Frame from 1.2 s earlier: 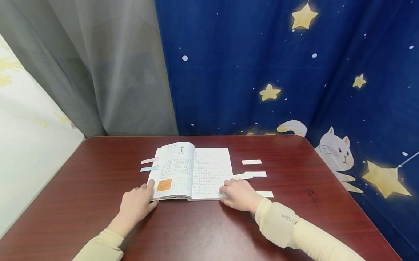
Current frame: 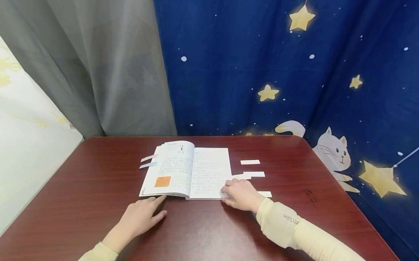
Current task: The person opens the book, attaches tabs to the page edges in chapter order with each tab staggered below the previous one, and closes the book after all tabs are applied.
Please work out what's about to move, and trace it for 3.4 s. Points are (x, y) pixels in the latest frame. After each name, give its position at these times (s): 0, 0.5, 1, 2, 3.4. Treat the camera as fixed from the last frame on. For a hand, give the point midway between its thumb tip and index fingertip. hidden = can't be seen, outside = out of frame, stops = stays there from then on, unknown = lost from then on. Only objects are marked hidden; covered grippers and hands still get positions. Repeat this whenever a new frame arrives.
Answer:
green paperback book with tabs: (191, 173) (193, 170) (206, 170) (213, 173) (211, 175)
left hand: (161, 205) (166, 196) (185, 194) (199, 201) (198, 180)
right hand: (219, 198) (222, 196) (217, 181) (230, 179) (215, 178)

